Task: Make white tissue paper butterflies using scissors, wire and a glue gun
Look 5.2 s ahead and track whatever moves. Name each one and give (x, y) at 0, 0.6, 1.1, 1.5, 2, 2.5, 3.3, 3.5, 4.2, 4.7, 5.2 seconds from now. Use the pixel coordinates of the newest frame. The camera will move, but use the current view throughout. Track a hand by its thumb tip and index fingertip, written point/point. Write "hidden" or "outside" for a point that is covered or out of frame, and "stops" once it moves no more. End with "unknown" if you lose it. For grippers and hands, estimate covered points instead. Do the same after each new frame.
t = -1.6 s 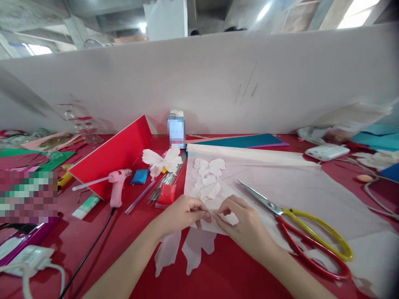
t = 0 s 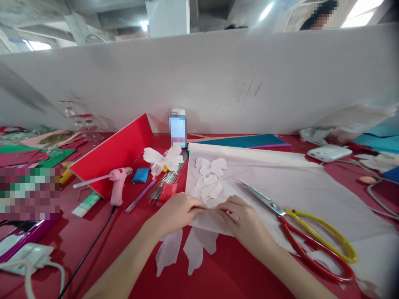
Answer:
left hand: (203, 211)/(212, 213) (200, 210)/(208, 212) (192, 208)/(207, 213) (196, 205)/(207, 209) (201, 203)/(210, 207) (206, 210)/(211, 213) (199, 202)/(210, 208) (200, 202)/(209, 206) (204, 206)/(210, 213) stops
right hand: (220, 208)/(215, 214) (218, 211)/(211, 216) (218, 213)/(210, 219) (218, 211)/(213, 216) (218, 207)/(216, 213) (226, 209)/(222, 210) (221, 209)/(214, 213) (221, 209)/(216, 213) (225, 210)/(218, 212) stops

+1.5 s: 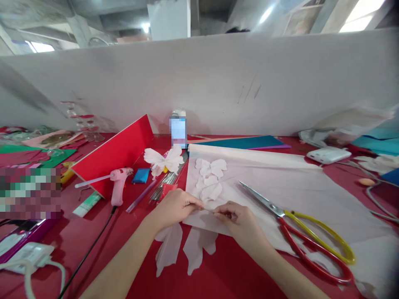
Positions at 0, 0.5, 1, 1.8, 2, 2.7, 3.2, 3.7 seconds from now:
left hand: (195, 206)/(206, 209) (201, 204)/(210, 208) (205, 210)/(211, 214) (198, 203)/(210, 208) (200, 203)/(209, 207) (204, 207)/(210, 213) stops
right hand: (218, 211)/(213, 216) (218, 208)/(215, 214) (225, 210)/(222, 211) (221, 210)/(213, 214) (220, 209)/(215, 213) (224, 211)/(218, 213) (226, 210)/(221, 214) (221, 208)/(220, 214)

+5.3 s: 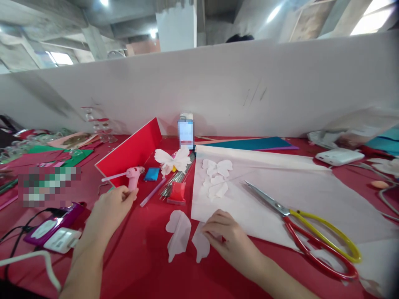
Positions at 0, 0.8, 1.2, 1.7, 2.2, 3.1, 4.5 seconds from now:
thin wire piece: (201, 232) (179, 238) stops
thin wire piece: hidden hidden hidden hidden (224, 179) (178, 224) (176, 224)
left hand: (137, 191)/(128, 204) (164, 248)/(174, 224) (165, 249)/(173, 224) (166, 249)/(174, 224) (151, 234)/(158, 218) (166, 232)/(170, 210) (169, 234)/(177, 214)
right hand: (205, 232)/(199, 238) (193, 232)/(185, 240) (193, 234)/(186, 240) (196, 233)/(192, 240) (236, 175)/(231, 174) (203, 250)/(196, 253) (208, 253)/(200, 255)

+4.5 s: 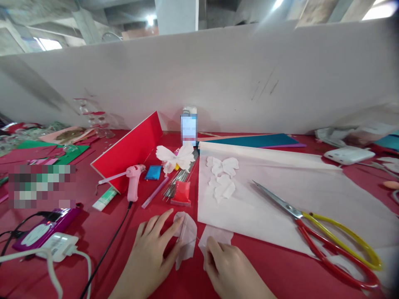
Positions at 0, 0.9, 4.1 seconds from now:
left hand: (175, 239)/(183, 217) (176, 239)/(183, 220) (167, 234)/(178, 214)
right hand: (217, 258)/(209, 261) (217, 262)/(200, 244) unknown

